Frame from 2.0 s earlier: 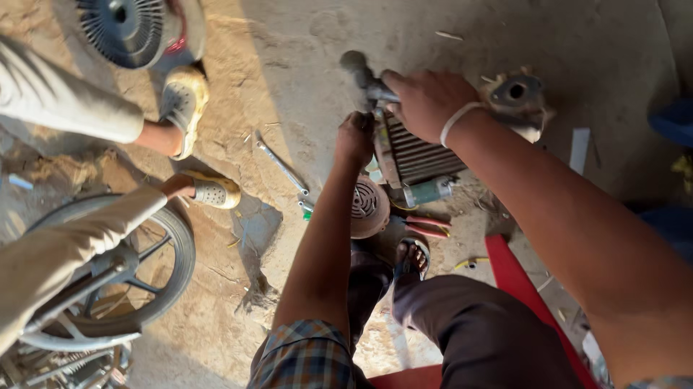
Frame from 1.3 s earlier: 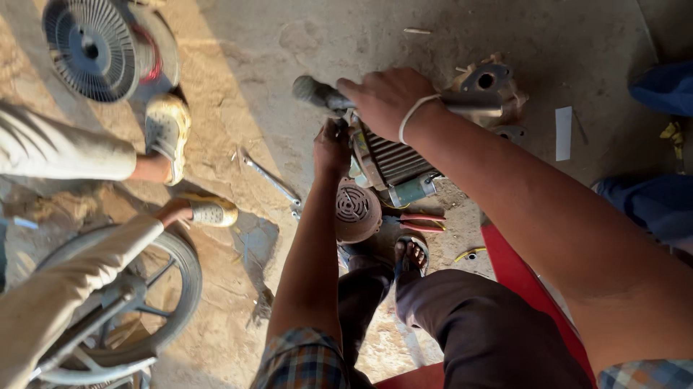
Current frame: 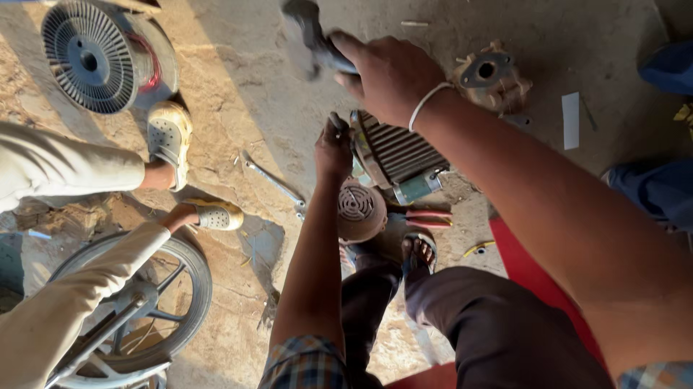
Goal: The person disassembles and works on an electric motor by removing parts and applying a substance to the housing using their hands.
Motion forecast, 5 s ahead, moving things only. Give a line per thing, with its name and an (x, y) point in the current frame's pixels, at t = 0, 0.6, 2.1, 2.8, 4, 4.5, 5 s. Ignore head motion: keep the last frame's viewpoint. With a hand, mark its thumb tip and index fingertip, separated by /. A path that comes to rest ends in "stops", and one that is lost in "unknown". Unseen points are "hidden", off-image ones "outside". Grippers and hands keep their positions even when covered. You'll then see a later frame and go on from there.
metal-handled hammer: (346, 59) (332, 91) (345, 79) (287, 89) (356, 79) (366, 58) (377, 59)
steel chisel: (337, 123) (347, 124) (348, 121) (338, 134) (351, 121) (354, 123) (353, 110)
left hand: (350, 129)/(343, 126) (355, 130)/(345, 120) (353, 131)/(347, 118) (349, 133)/(346, 121) (356, 131)/(350, 115) (353, 127)/(345, 111) (354, 128)/(346, 110)
right hand: (349, 79)/(341, 39) (331, 105)/(318, 65) (341, 81)/(313, 57) (292, 93)/(258, 67) (350, 82)/(329, 70) (355, 67)/(343, 58) unknown

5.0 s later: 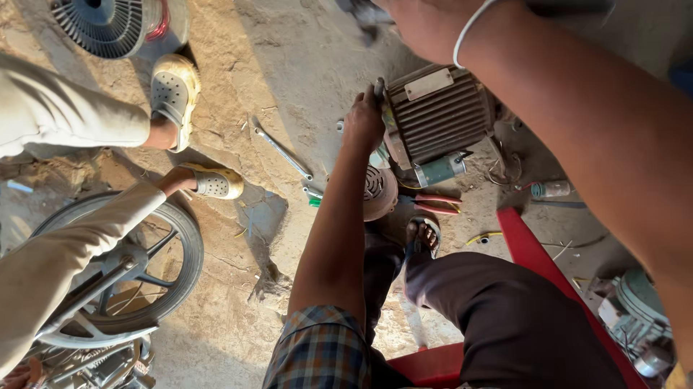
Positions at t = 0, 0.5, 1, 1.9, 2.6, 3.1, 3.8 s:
metal-handled hammer: (426, 32) (437, 33) (374, 8) stops
steel chisel: (379, 90) (344, 100) (262, 280) (528, 224) hidden hidden hidden
left hand: (378, 109)/(371, 89) (346, 116)/(342, 104) (288, 261)/(288, 254) (315, 230)/(309, 217) (322, 255)/(311, 244) (326, 253)/(314, 242) (335, 252)/(325, 237)

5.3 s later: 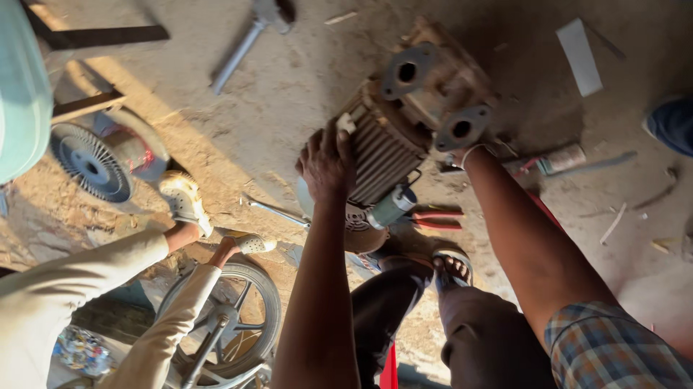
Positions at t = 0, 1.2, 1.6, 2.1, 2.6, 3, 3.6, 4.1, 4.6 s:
ribbed electric pump motor: (395, 130) (382, 132) (386, 142) (387, 134) stops
small steel wrench: (449, 166) (360, 60) (387, 60) (411, 60) (396, 3) (550, 69) (364, 17) (391, 39) (389, 38)
left hand: (341, 136)/(331, 121) (319, 140)/(316, 136) (324, 142)/(321, 138) stops
right hand: (433, 126)/(436, 122) (379, 64)/(383, 69) (416, 62)/(421, 61) (421, 58)/(428, 54) (404, 19)/(417, 6) (528, 72)/(533, 71) (358, 24)/(370, 14) (382, 47)/(392, 30) (387, 47)/(400, 40)

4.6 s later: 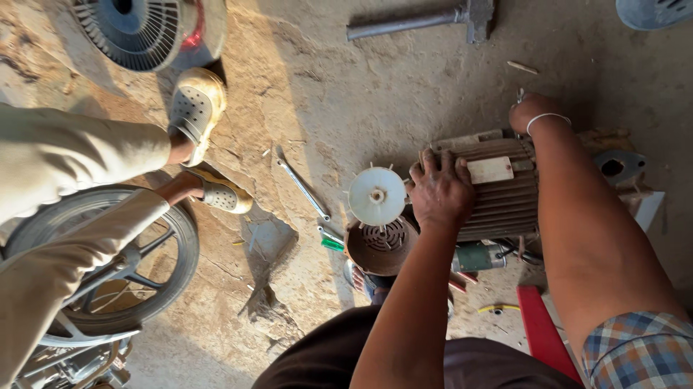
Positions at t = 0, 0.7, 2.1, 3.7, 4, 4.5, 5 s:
ribbed electric pump motor: (509, 186) (509, 186) (509, 186) (512, 178) (523, 194) (533, 215) (526, 208)
small steel wrench: (520, 103) (523, 110) hidden hidden (645, 124) (617, 209) (595, 157)
left hand: (462, 162)/(447, 153) (461, 161)/(445, 153) (461, 157)/(447, 150) (484, 159)/(457, 134) (480, 195)/(460, 175) (486, 182)/(460, 157) (496, 185)/(470, 164)
right hand: (516, 109)/(523, 110) (510, 116)/(526, 118) (517, 125)/(524, 115) (589, 105)/(589, 113) (625, 143)/(622, 153) (622, 198)/(617, 205) (580, 160)/(589, 154)

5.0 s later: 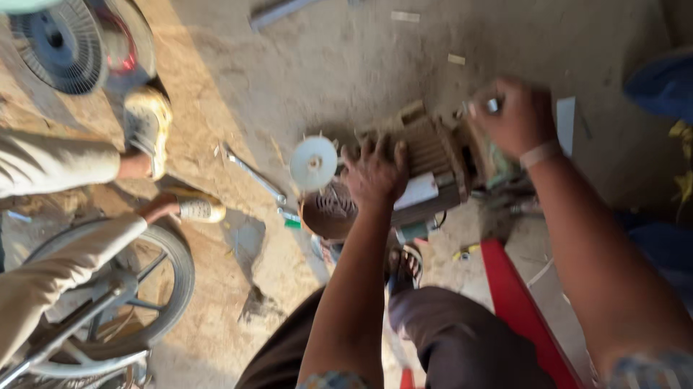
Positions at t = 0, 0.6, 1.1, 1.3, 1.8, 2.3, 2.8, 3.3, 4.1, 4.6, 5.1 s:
ribbed electric pump motor: (435, 168) (428, 170) (433, 172) (437, 178) (432, 164) (439, 176) (449, 194) (462, 205) (471, 208) (463, 203) (476, 209)
small steel wrench: (485, 107) (443, 104) (441, 109) (441, 108) (429, 94) (439, 109) (454, 132) (478, 156) (468, 157) (460, 132) (509, 172)
left hand: (402, 153)/(383, 140) (402, 156)/(383, 145) (402, 155)/(383, 147) (402, 155)/(384, 136) (414, 145)/(397, 135) (424, 154)/(406, 139) (438, 187)/(414, 162) (466, 209)/(439, 182) (445, 156)/(432, 173) (441, 162)/(435, 172) (450, 144)/(435, 165)
right hand: (472, 114)/(481, 106) (439, 83)/(442, 75) (433, 90)/(437, 85) (434, 91)/(440, 80) (430, 65)/(434, 85) (447, 72)/(450, 98) (461, 97)/(466, 119) (492, 127)/(488, 150) (454, 127)/(455, 137) (459, 125)/(457, 142) (516, 140)/(512, 152)

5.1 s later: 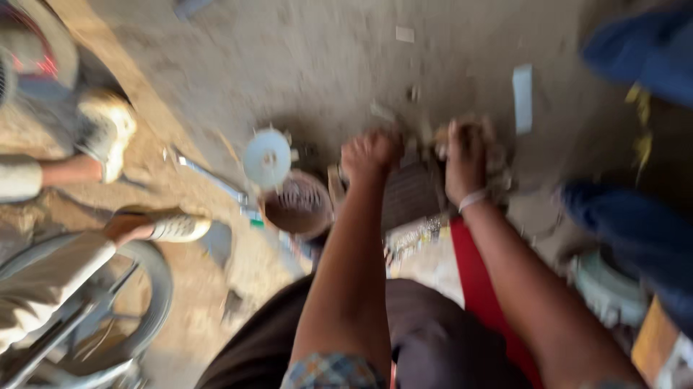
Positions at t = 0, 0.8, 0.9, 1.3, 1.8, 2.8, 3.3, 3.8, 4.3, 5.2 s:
small steel wrench: (454, 140) (420, 121) (418, 119) (418, 125) (430, 138) (419, 117) (455, 151) (418, 118) (418, 119) (426, 113)
right hand: (457, 107)/(455, 119) (405, 83)/(406, 88) (403, 80)/(404, 87) (397, 91)/(398, 106) (441, 122)/(439, 132) (409, 109)/(426, 117) (462, 148)/(456, 139) (412, 106)/(423, 111) (409, 113)/(419, 118) (418, 109)/(430, 102)

